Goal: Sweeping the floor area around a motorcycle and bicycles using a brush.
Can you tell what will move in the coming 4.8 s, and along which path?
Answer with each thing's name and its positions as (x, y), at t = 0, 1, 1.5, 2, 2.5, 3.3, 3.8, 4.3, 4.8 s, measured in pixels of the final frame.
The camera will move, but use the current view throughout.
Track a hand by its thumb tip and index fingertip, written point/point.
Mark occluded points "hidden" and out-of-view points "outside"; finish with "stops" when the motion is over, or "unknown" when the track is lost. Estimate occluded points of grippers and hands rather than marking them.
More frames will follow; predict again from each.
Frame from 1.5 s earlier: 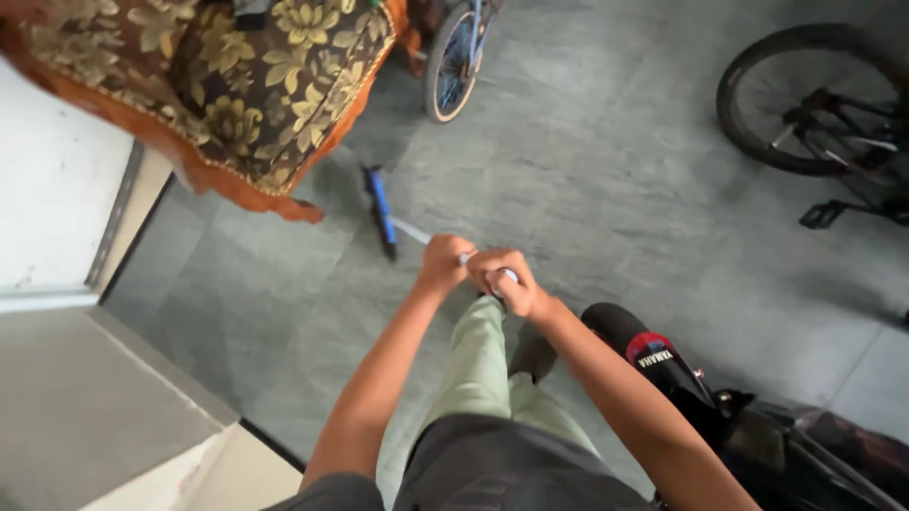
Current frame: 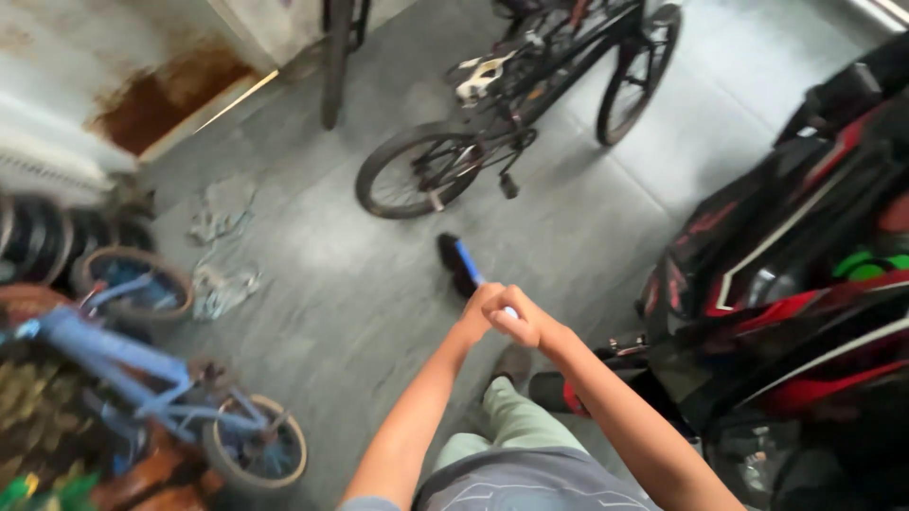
blue broom with black bristles and pale handle: (470, 273) (637, 148) (651, 85) (671, 135) (731, 88) (725, 132) (619, 126) (717, 102) (638, 130)
left hand: (513, 312)/(507, 304) (636, 202)/(631, 197) (657, 150)/(654, 142) (673, 184)/(671, 180) (723, 142)/(719, 128) (719, 128)/(720, 133) (708, 126)/(707, 132) (712, 114)/(717, 128) (695, 130)/(693, 135)
right hand: (493, 322)/(505, 327) (619, 172)/(624, 177) (644, 107)/(642, 113) (674, 149)/(669, 158) (740, 98)/(727, 108) (721, 110)/(715, 126) (756, 84)/(741, 111) (718, 80)/(712, 95) (743, 91)/(731, 117)

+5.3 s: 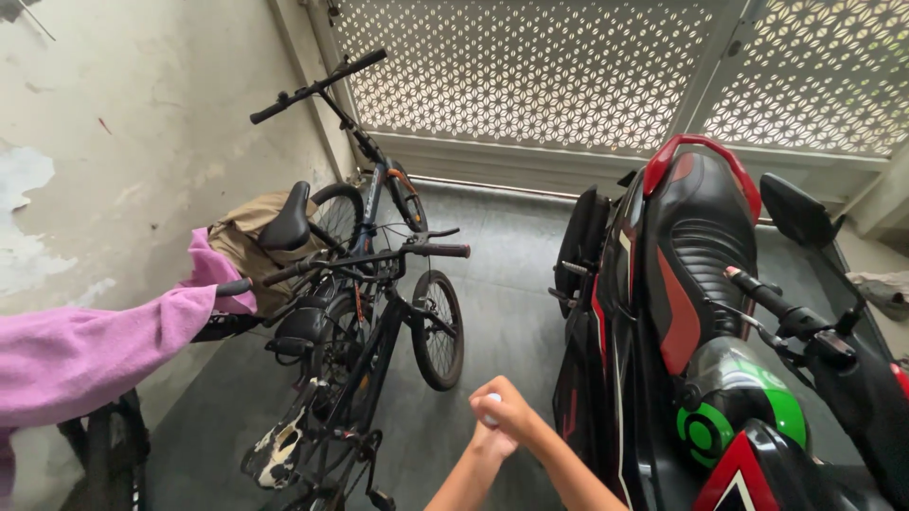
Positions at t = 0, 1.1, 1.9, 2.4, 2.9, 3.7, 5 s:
blue broom with black bristles and pale handle: (493, 400) (465, 442) (528, 411) (428, 469) (532, 410) (482, 437) (520, 406)
left hand: (499, 395)/(505, 398) (508, 401)/(514, 403) (510, 409)/(516, 412) (484, 427)/(485, 431) (510, 435)/(518, 425) (519, 414)/(525, 416) (536, 410)/(540, 424)
right hand: (476, 404)/(489, 418) (507, 395)/(520, 417) (486, 426)/(485, 426) (499, 422)/(509, 441) (486, 439)/(491, 447) (519, 408)/(523, 424) (507, 429)/(519, 432)

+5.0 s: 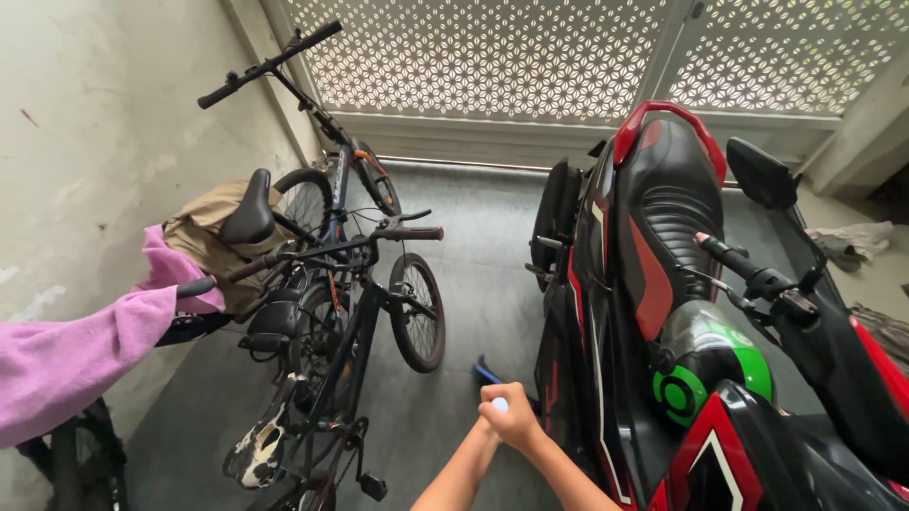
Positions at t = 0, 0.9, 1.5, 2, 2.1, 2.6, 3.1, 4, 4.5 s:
blue broom with black bristles and pale handle: (496, 383) (472, 417) (435, 436) (474, 407) (499, 386) (430, 428) (476, 406) (435, 448) (510, 377)
left hand: (512, 384)/(516, 398) (504, 403)/(512, 409) (481, 396)/(486, 403) (502, 398)/(512, 403) (503, 398)/(512, 403) (472, 394)/(480, 402) (508, 399)/(516, 406) (487, 414)/(488, 422) (509, 382)/(518, 387)
right hand: (482, 408)/(494, 409) (493, 417)/(499, 424) (489, 396)/(502, 406) (494, 414)/(503, 421) (488, 416)/(499, 417) (482, 392)/(499, 406) (496, 421)/(504, 430) (491, 418)/(500, 432) (490, 417)/(495, 414)

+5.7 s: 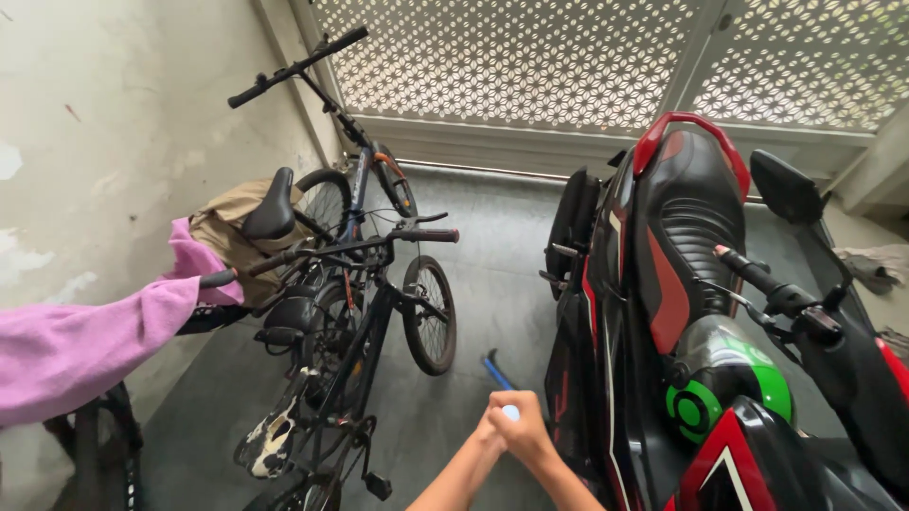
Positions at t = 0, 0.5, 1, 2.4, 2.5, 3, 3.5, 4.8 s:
blue broom with black bristles and pale handle: (504, 383) (417, 465) (523, 384) (456, 417) (432, 429) (465, 415) (479, 395) (435, 439)
left hand: (514, 393)/(518, 399) (483, 422)/(481, 432) (517, 399)/(520, 392) (500, 396)/(501, 405) (483, 402)/(485, 410) (506, 402)/(511, 407) (486, 401)/(493, 402) (481, 406)/(485, 414)
right hand: (493, 413)/(505, 417) (490, 415)/(502, 431) (482, 431)/(489, 428) (504, 408)/(514, 417) (499, 402)/(512, 411) (496, 419)/(504, 427) (461, 434)/(471, 434) (480, 417)/(488, 425)

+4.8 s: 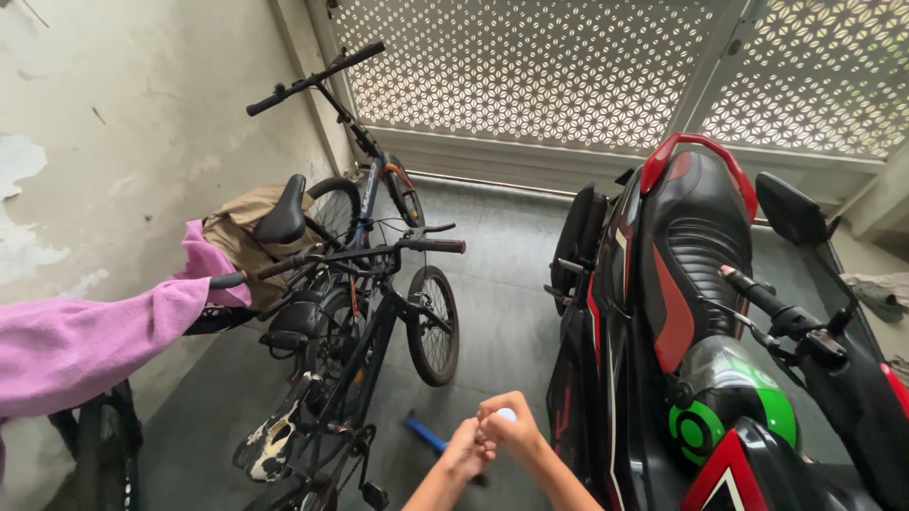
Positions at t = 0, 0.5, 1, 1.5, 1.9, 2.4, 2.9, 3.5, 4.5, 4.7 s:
blue broom with black bristles and pale handle: (440, 446) (473, 426) (480, 408) (429, 451) (520, 401) (430, 446) (521, 411) (436, 453) (468, 410) (443, 443)
left hand: (487, 416)/(490, 424) (503, 421)/(516, 429) (506, 417)/(510, 423) (482, 415)/(483, 423) (508, 397)/(514, 403) (481, 410)/(482, 419) (516, 416)/(524, 421) (490, 420)/(491, 432) (513, 427)/(497, 382) (510, 430)/(498, 396)
right hand: (487, 424)/(494, 434) (490, 442)/(490, 444) (479, 434)/(485, 434) (486, 420)/(496, 432) (479, 430)/(488, 428) (496, 411)/(509, 421) (482, 440)/(487, 438) (503, 418)/(513, 430) (533, 380)/(540, 393) (505, 402)/(512, 414)

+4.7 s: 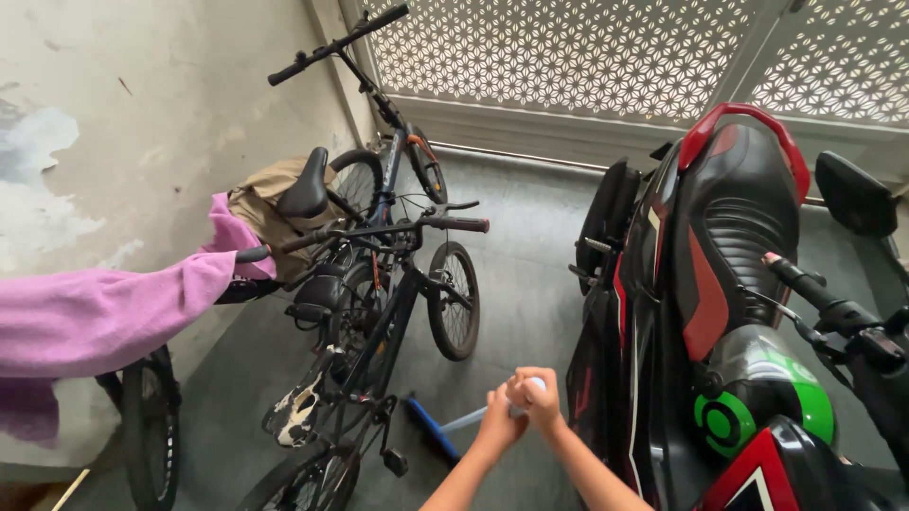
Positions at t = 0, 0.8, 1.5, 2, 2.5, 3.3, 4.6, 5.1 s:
blue broom with black bristles and pale handle: (459, 423) (506, 385) (498, 405) (510, 381) (471, 458) (474, 413) (469, 444) (497, 407)
left hand: (527, 412)/(515, 377) (544, 397)/(543, 389) (532, 398)/(534, 392) (551, 400)/(545, 389) (534, 424)/(532, 419) (531, 403)/(529, 399) (533, 412)/(529, 411) (548, 413)/(545, 406)
right hand: (523, 386)/(529, 399) (523, 386)/(527, 391) (512, 405)/(519, 409) (523, 394)/(528, 398) (527, 408)/(536, 421) (523, 396)/(530, 404) (534, 399)/(544, 409) (532, 400)/(536, 403)

